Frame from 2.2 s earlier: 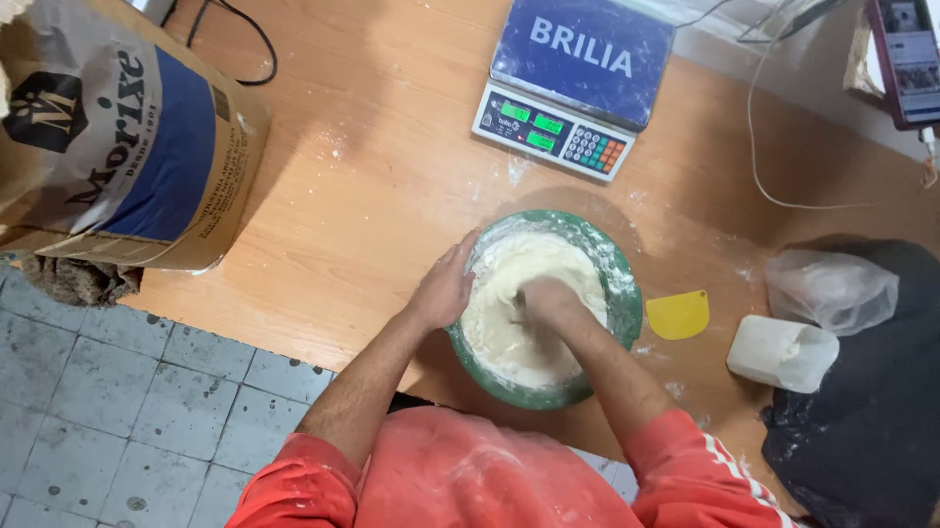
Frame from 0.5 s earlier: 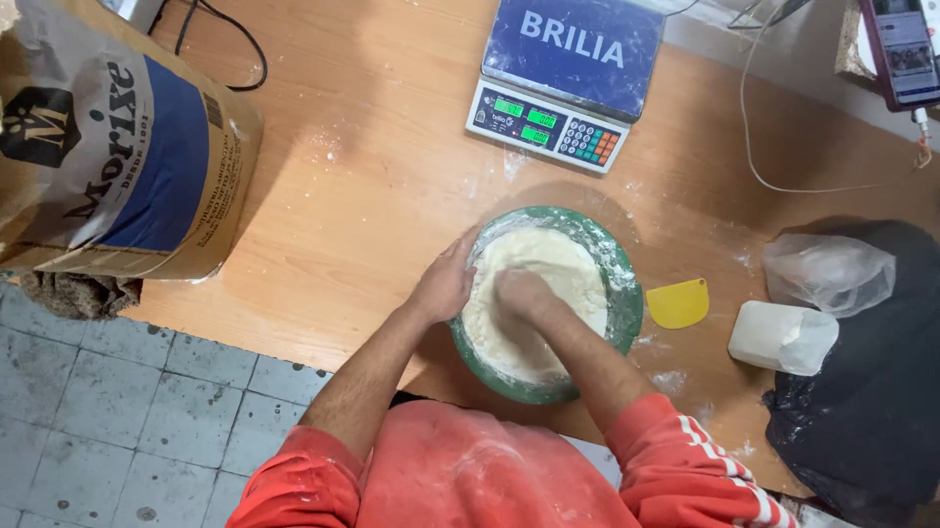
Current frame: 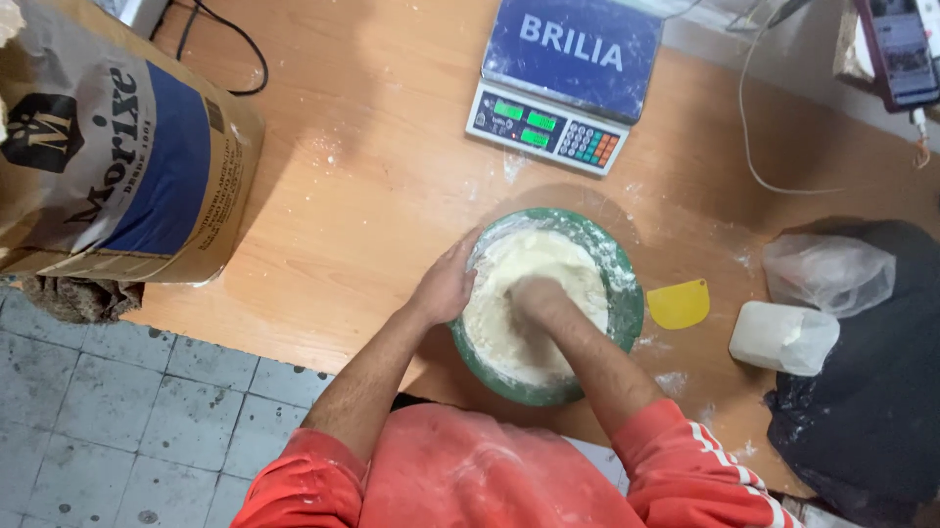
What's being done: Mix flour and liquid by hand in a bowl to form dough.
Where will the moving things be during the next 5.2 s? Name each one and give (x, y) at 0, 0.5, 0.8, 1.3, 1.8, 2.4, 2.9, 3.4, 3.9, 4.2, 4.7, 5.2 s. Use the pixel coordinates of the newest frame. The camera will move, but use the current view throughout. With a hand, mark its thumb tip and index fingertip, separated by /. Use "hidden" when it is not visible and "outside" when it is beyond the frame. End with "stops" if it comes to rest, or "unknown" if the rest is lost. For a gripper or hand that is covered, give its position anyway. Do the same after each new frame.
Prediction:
green plastic mixing bowl: (546, 307) (547, 307) (547, 307) (546, 308) (544, 308) (547, 307) (546, 311) (547, 312) (540, 310) (544, 318) (536, 322) (540, 327)
left hand: (471, 275)/(478, 227) (472, 273)/(476, 226) (472, 272)/(478, 224) (469, 327)/(437, 294) (464, 284)/(450, 242) (464, 300)/(441, 267) (470, 277)/(459, 245) (462, 291)/(446, 261) (460, 314)/(440, 288) (460, 290)/(449, 258) (464, 281)/(458, 251) (453, 323)/(433, 293)
right hand: (521, 322)/(521, 308) (510, 318)/(508, 305) (517, 317)/(515, 308) (510, 319)/(513, 314) (513, 327)/(512, 320) (506, 323)/(505, 319) (511, 331)/(506, 317) (521, 330)/(519, 319) (508, 326)/(505, 318) (506, 322)/(503, 315) (508, 322)/(506, 311) (512, 319)/(510, 312)

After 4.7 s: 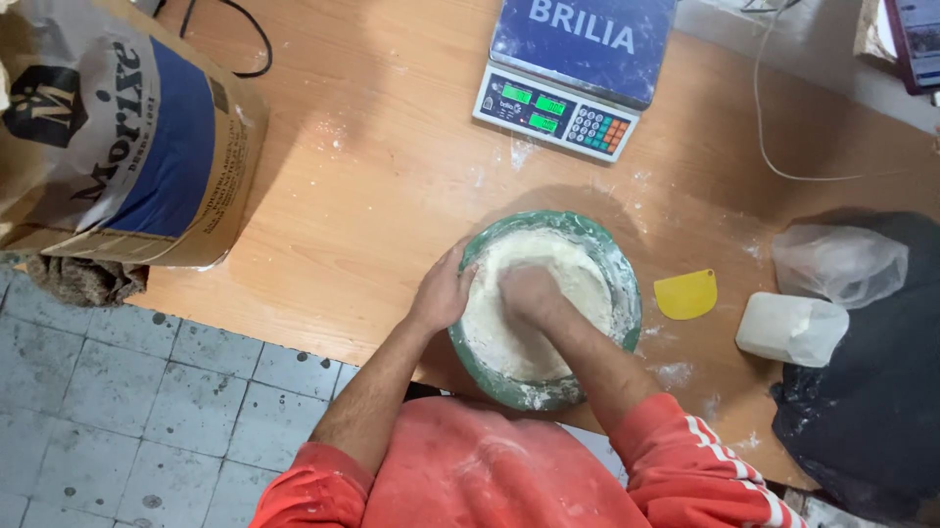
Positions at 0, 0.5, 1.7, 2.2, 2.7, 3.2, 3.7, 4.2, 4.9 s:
green plastic mixing bowl: (545, 309) (549, 314) (546, 309) (545, 300) (540, 302) (544, 294) (535, 294) (531, 289) (511, 308)
pale flour dough: (536, 304) (540, 308) (539, 305) (537, 298) (533, 301) (538, 291) (527, 292) (522, 288) (503, 311)
left hand: (474, 266)/(469, 236) (461, 308)/(442, 277) (478, 263)/(469, 230) (464, 290)/(439, 259) (478, 245)/(470, 220) (466, 264)/(441, 239) (452, 270)/(437, 248) (489, 221)/(485, 191) (508, 225)/(515, 198)
right hand: (516, 309)/(514, 298) (519, 307)/(518, 299) (517, 326)/(510, 316) (510, 311)/(510, 303) (517, 324)/(515, 309) (511, 316)/(509, 302) (506, 310)/(506, 302) (497, 313)/(496, 305) (485, 334)/(485, 318)

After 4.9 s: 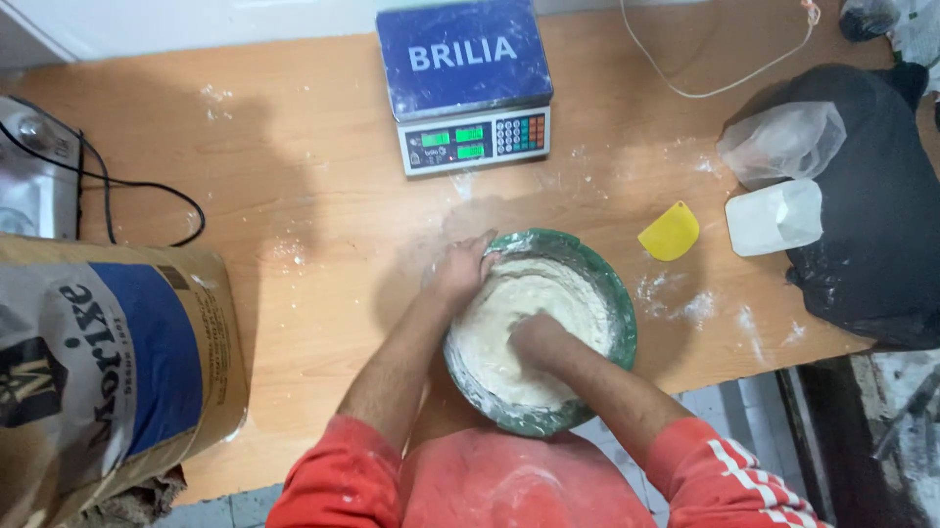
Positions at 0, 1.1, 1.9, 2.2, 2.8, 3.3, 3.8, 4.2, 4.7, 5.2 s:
green plastic mixing bowl: (539, 331) (553, 320) (553, 324) (551, 319) (548, 319) (551, 316) (552, 313) (558, 316) stops
pale flour dough: (532, 331) (542, 324) (540, 328) (539, 321) (539, 323) (541, 319) (543, 314) (547, 317) (546, 325) (553, 324)
left hand: (500, 258)/(494, 229) (487, 266)/(486, 230) (492, 261)/(494, 230) (491, 262)/(492, 231) (494, 263)/(492, 231) (496, 257)/(492, 226) (476, 306)/(446, 281) (484, 283)/(467, 252) (496, 268)/(491, 237) (488, 324)/(456, 290)
right hand: (526, 361)/(519, 346) (538, 334)/(530, 328) (530, 335)/(518, 322) (537, 347)/(525, 330) (544, 344)/(529, 329) (537, 344)/(526, 330) (549, 333)/(539, 319) (543, 329)/(532, 319) (552, 348)/(526, 331) (544, 342)/(527, 326)

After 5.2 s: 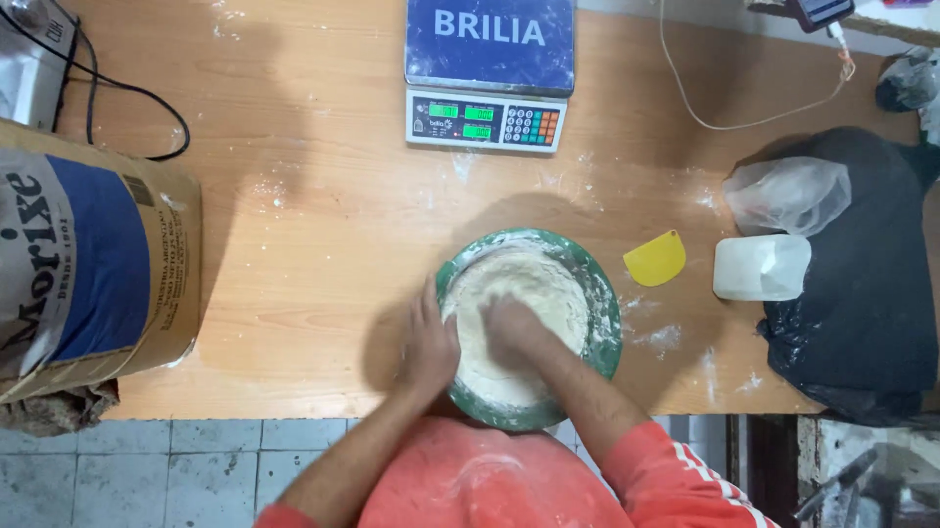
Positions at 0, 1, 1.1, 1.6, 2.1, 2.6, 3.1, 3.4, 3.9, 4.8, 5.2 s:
green plastic mixing bowl: (526, 329) (524, 319) (518, 329) (520, 330) (525, 335) (530, 327) (530, 320) (525, 319) (528, 320) (531, 309) (525, 313)
left hand: (454, 317)/(428, 276) (469, 264)/(484, 223) (470, 263)/(489, 226) (472, 264)/(493, 225) (445, 330)/(421, 289) (455, 290)/(457, 249) (455, 300)/(429, 266) (461, 263)/(455, 229) (449, 297)/(425, 269) (460, 271)/(449, 235) (474, 248)/(478, 213)
right hand: (506, 343)/(492, 325) (509, 339)/(496, 324) (513, 351)/(503, 338) (490, 321)/(498, 324) (502, 348)/(487, 329) (510, 341)/(496, 323) (510, 350)/(498, 339) (490, 336)/(486, 324) (512, 339)/(502, 322) (502, 335)/(495, 321) (503, 326)/(501, 323)

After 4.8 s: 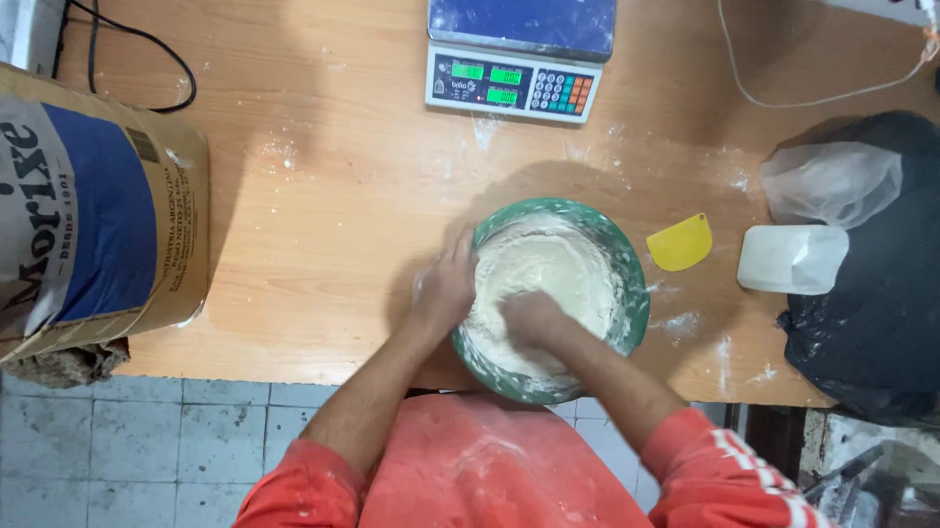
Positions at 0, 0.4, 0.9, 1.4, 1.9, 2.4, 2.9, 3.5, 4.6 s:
green plastic mixing bowl: (549, 301) (542, 303) (547, 291) (549, 303) (544, 285) (540, 288) (545, 274) (542, 287) (547, 292)
pale flour dough: (539, 299) (533, 305) (537, 290) (540, 304) (535, 285) (531, 290) (537, 272) (534, 287) (537, 291)
left hand: (478, 257)/(468, 219) (493, 234)/(499, 197) (486, 233)/(474, 195) (460, 280)/(441, 250) (470, 240)/(459, 208) (463, 304)/(430, 275) (464, 248)/(448, 213) (482, 233)/(483, 194) (474, 265)/(460, 221)
right hand: (516, 323)/(509, 308) (516, 314)/(515, 310) (510, 320)/(509, 312) (534, 330)/(529, 322) (508, 323)/(505, 313) (520, 316)/(518, 308) (507, 312)/(506, 302) (505, 304)/(507, 299) (506, 315)/(505, 308)

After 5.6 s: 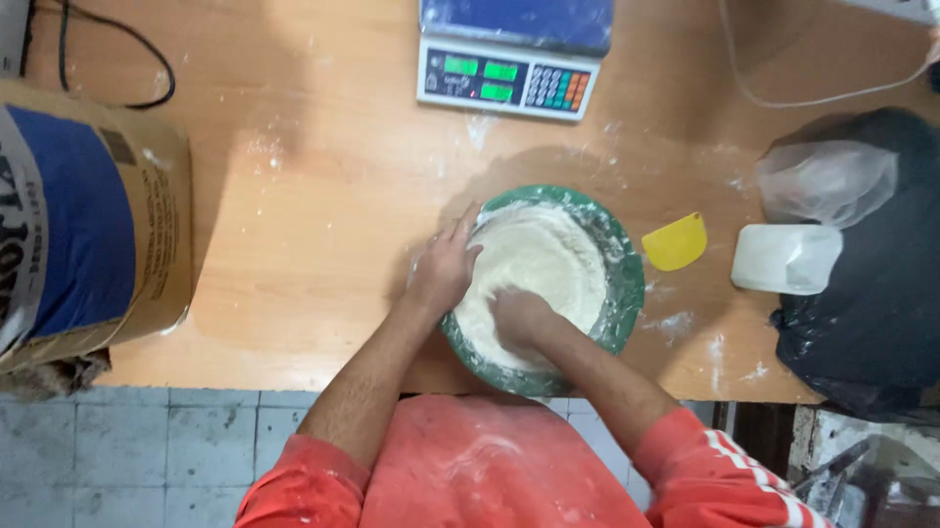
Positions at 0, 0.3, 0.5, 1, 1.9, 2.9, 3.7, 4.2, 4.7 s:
green plastic mixing bowl: (542, 290) (545, 289) (543, 291) (540, 296) (537, 296) (527, 294) (534, 296) (541, 278) (529, 276)
left hand: (479, 250)/(476, 200) (483, 247)/(479, 201) (482, 249)/(480, 201) (481, 250)/(478, 203) (487, 244)/(499, 195) (448, 270)/(413, 239) (458, 286)/(428, 257) (482, 220)/(483, 183) (458, 285)/(420, 246)
right hand: (513, 314)/(507, 301) (509, 314)/(509, 301) (524, 286)/(524, 285) (508, 308)/(506, 300) (516, 310)/(512, 302) (502, 316)/(500, 307) (529, 309)/(517, 289) (502, 295)/(503, 283) (506, 310)/(504, 295)

